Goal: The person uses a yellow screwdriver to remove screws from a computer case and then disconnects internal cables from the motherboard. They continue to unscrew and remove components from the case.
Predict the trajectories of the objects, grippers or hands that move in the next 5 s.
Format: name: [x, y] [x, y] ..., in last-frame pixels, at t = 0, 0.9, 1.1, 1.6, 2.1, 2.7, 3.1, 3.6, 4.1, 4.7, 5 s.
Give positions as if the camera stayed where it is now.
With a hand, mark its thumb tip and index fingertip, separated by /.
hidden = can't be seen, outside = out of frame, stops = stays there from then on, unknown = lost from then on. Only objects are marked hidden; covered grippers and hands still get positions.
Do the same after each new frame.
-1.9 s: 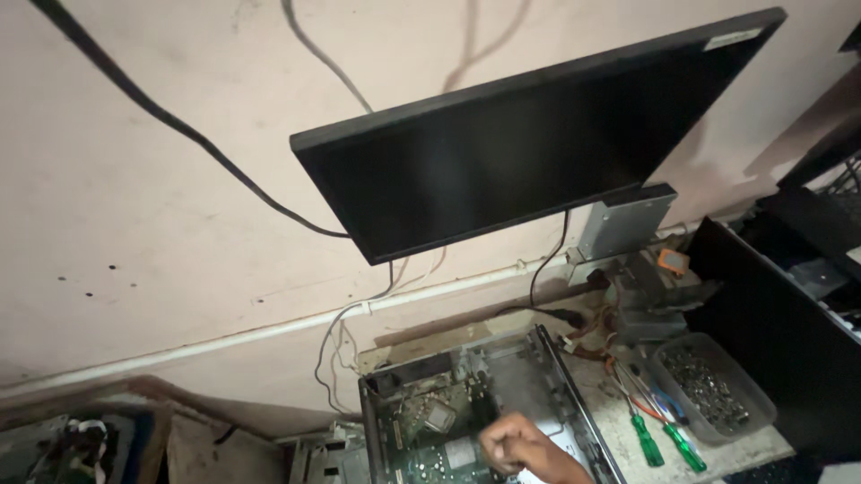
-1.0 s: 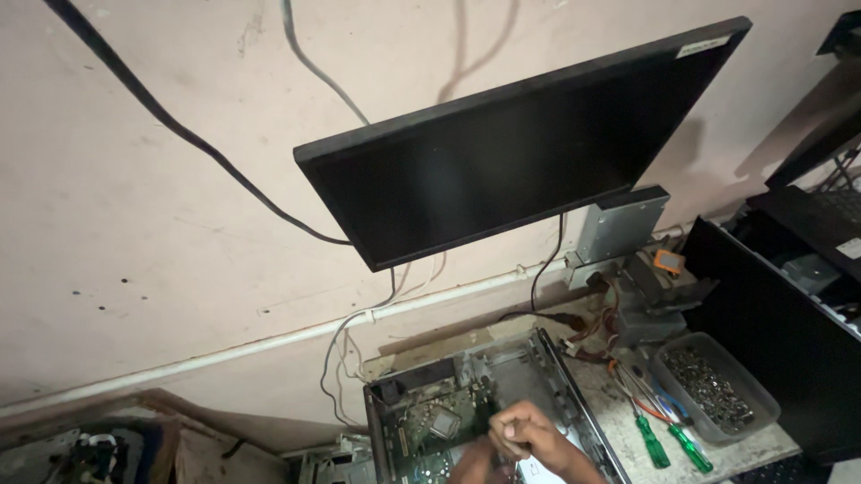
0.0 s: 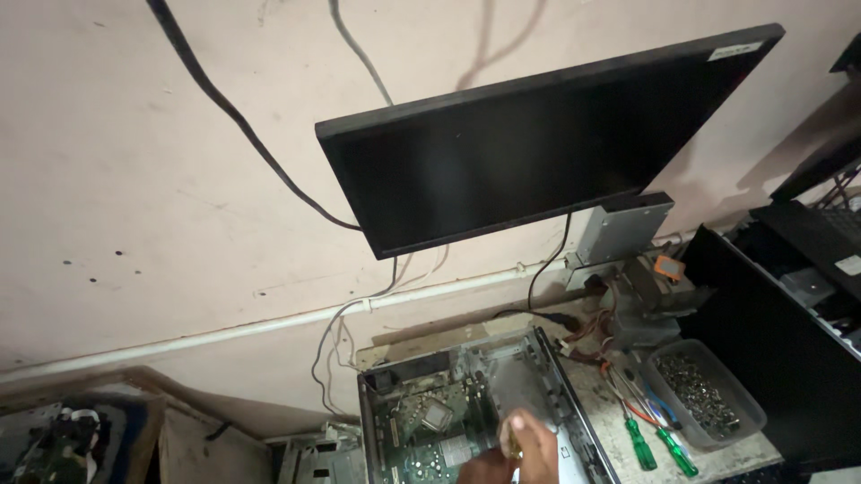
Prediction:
yellow screwdriver: [515, 445] [510, 444] [520, 452] [521, 449] [528, 458] [524, 480] [528, 483] [522, 481] [530, 476] [529, 471] [528, 462]
left hand: [521, 454]/[522, 442] [516, 468]/[513, 459] [512, 472]/[515, 458] [517, 478]/[519, 467] outside/[515, 483] outside outside outside outside/[521, 480] outside/[525, 483] outside/[520, 476]
right hand: [516, 417]/[506, 433] [507, 428]/[510, 442] [520, 424]/[514, 436] [526, 429]/[517, 440] [532, 439]/[526, 456] [523, 459]/[532, 483] [527, 459]/outside [518, 458]/[531, 481] [525, 455]/[534, 473] [526, 454]/[537, 474] [528, 443]/[527, 460]

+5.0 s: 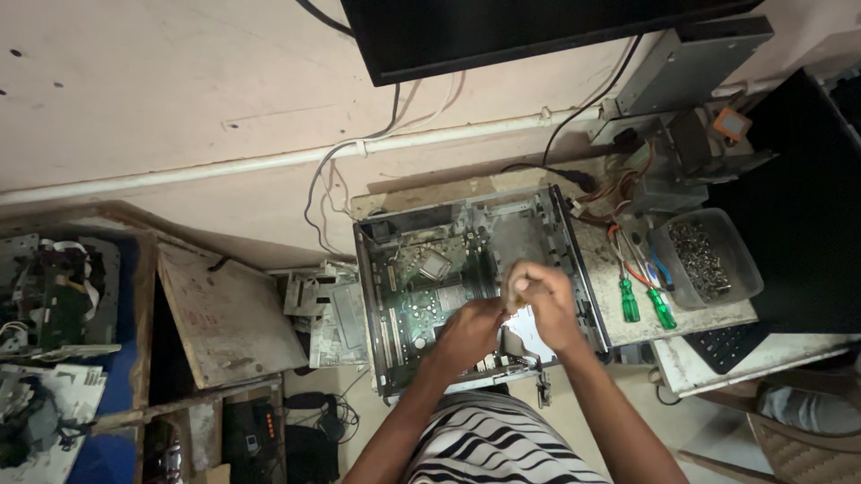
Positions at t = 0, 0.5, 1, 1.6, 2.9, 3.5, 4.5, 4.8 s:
yellow screwdriver: [515, 300] [526, 299] [517, 298] [523, 305] [514, 298] [510, 306] [508, 319] [504, 322]
left hand: [502, 317]/[504, 310] [514, 317]/[512, 309] [509, 316]/[506, 308] [501, 325]/[505, 319] [509, 315]/[507, 317] [507, 316]/[502, 319] [501, 332]/[496, 334] [499, 340]/[496, 339]
right hand: [520, 286]/[516, 300] [540, 285]/[532, 288] [527, 287]/[513, 293] [540, 300]/[516, 315] [511, 288]/[509, 295] [518, 295]/[512, 301] [510, 301]/[508, 313] [501, 307]/[512, 323]

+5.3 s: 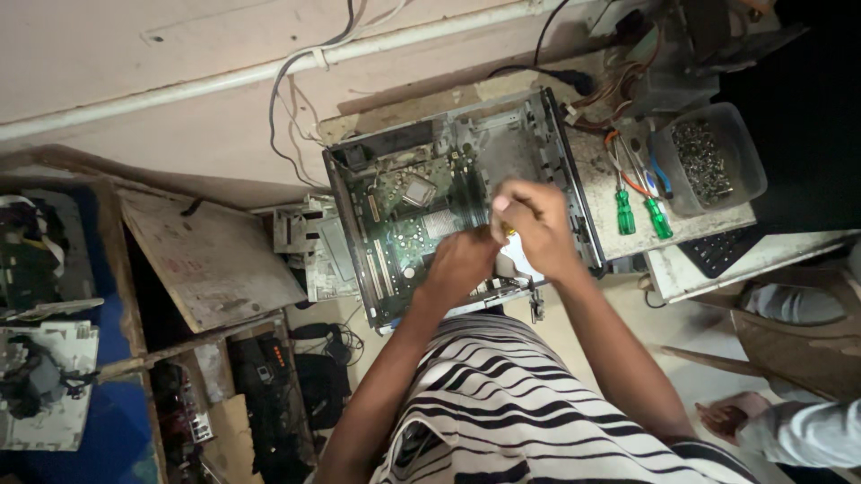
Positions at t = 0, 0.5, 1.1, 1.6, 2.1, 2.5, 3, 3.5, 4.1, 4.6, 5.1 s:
yellow screwdriver: [507, 229] [503, 227] [501, 231] [512, 236] [525, 218] [523, 222] [533, 219] [503, 228] [495, 247] [466, 278] [345, 331]
left hand: [489, 250]/[493, 247] [492, 248]/[493, 248] [482, 251]/[495, 241] [503, 244]/[498, 239] [502, 241]/[498, 238] [506, 243]/[499, 238] [505, 248]/[504, 242] [503, 248]/[492, 235] [489, 253]/[493, 241] [490, 271]/[494, 254] [414, 281]/[407, 275]
right hand: [503, 202]/[508, 224] [503, 205]/[502, 221] [503, 214]/[505, 231] [511, 218]/[513, 230] [514, 210]/[508, 218] [519, 210]/[515, 215] [523, 210]/[521, 208] [599, 189]/[559, 185] [528, 248]/[529, 236] [515, 248]/[511, 239] [622, 188]/[618, 175]

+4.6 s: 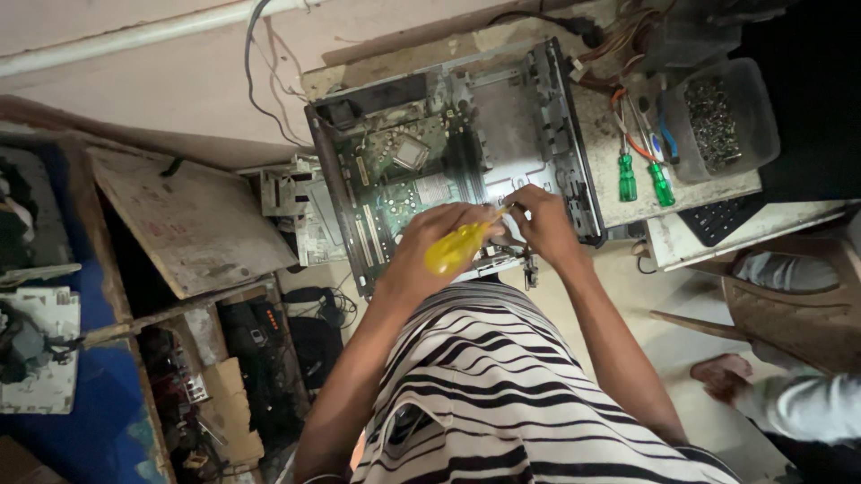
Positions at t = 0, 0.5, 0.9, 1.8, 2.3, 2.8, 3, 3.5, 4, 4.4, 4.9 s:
yellow screwdriver: [460, 243] [334, 297] [385, 291] [552, 190] [608, 167] hidden hidden hidden hidden hidden hidden
left hand: [486, 236]/[489, 218] [406, 246]/[399, 240] [416, 261]/[414, 247] [491, 235]/[489, 199] [395, 225]/[375, 198] [364, 223]/[341, 203] [365, 223]/[343, 202] [353, 215]/[329, 195] [363, 210]/[337, 190] [356, 211]/[337, 191] [358, 213]/[346, 188]
right hand: [511, 211]/[508, 202] [624, 150]/[621, 136] [618, 126]/[616, 118] [577, 252]/[580, 238] [621, 201]/[626, 193] [601, 206]/[611, 190] [638, 187]/[647, 181] [407, 183]/[405, 169] [414, 182]/[388, 161] [409, 184]/[395, 178] [404, 192]/[385, 183]

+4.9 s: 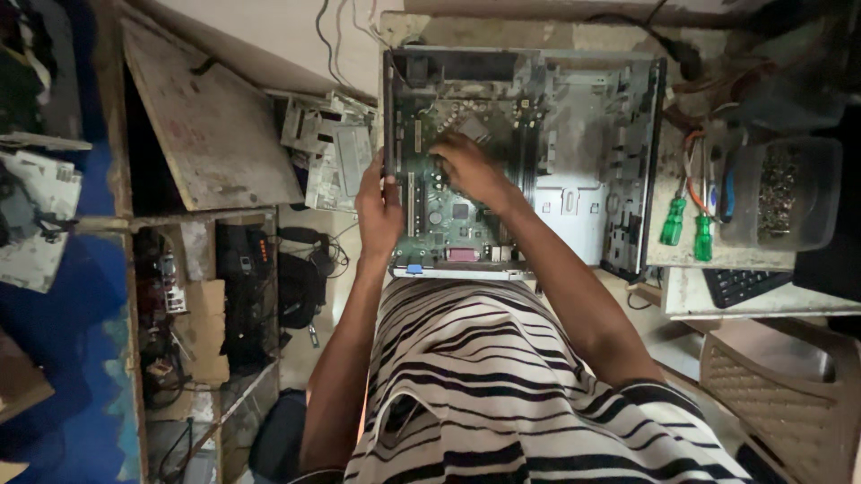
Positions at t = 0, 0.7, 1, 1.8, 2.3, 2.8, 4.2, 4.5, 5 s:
open computer case with motherboard: [519, 163] [515, 169] [509, 170] [507, 176] [508, 185] [509, 188] [510, 187] [508, 180] [503, 175]
left hand: [388, 172]/[383, 143] [380, 181]/[375, 154] [376, 185]/[370, 157] [374, 191]/[369, 165] [376, 202]/[369, 178] [373, 210]/[367, 184] [378, 204]/[371, 178] [377, 194]/[369, 164] [438, 174]/[449, 156]
right hand: [437, 164]/[421, 149] [430, 168]/[420, 150] [430, 171]/[424, 140] [633, 205]/[667, 179] [627, 220]/[656, 193] [627, 222]/[654, 198] [629, 220]/[656, 195] [627, 212]/[653, 189] [626, 201]/[653, 178]

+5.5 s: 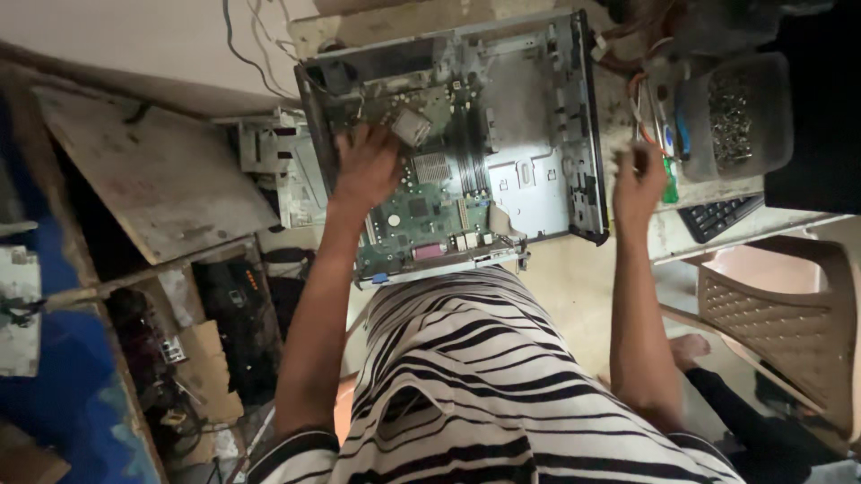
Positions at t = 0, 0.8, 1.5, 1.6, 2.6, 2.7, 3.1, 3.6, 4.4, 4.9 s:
yellow screwdriver: hidden hidden [714, 222] [731, 241] [562, 136] [559, 135] [524, 124] [493, 98] [479, 97] [469, 79]
open computer case with motherboard: [455, 151] [451, 149] [456, 149] [457, 148] [472, 156] [473, 157] [473, 158] [464, 150] stops
left hand: [399, 162]/[396, 137] [360, 169]/[353, 146] [359, 169]/[354, 149] [361, 169]/[355, 149] [374, 182]/[368, 159] [377, 185]/[369, 162] [379, 186]/[371, 163] [477, 128]/[483, 107] [469, 131]/[476, 106] [467, 107]/[460, 97]
right hand: [620, 150]/[624, 142] [613, 198]/[618, 185] [733, 257]/[758, 261] [794, 273]/[794, 270] [693, 121]/[635, 130] [682, 121]/[632, 126] [595, 92]/[564, 117] [502, 67]/[492, 84] [491, 56]/[481, 85] [466, 55]/[458, 67]

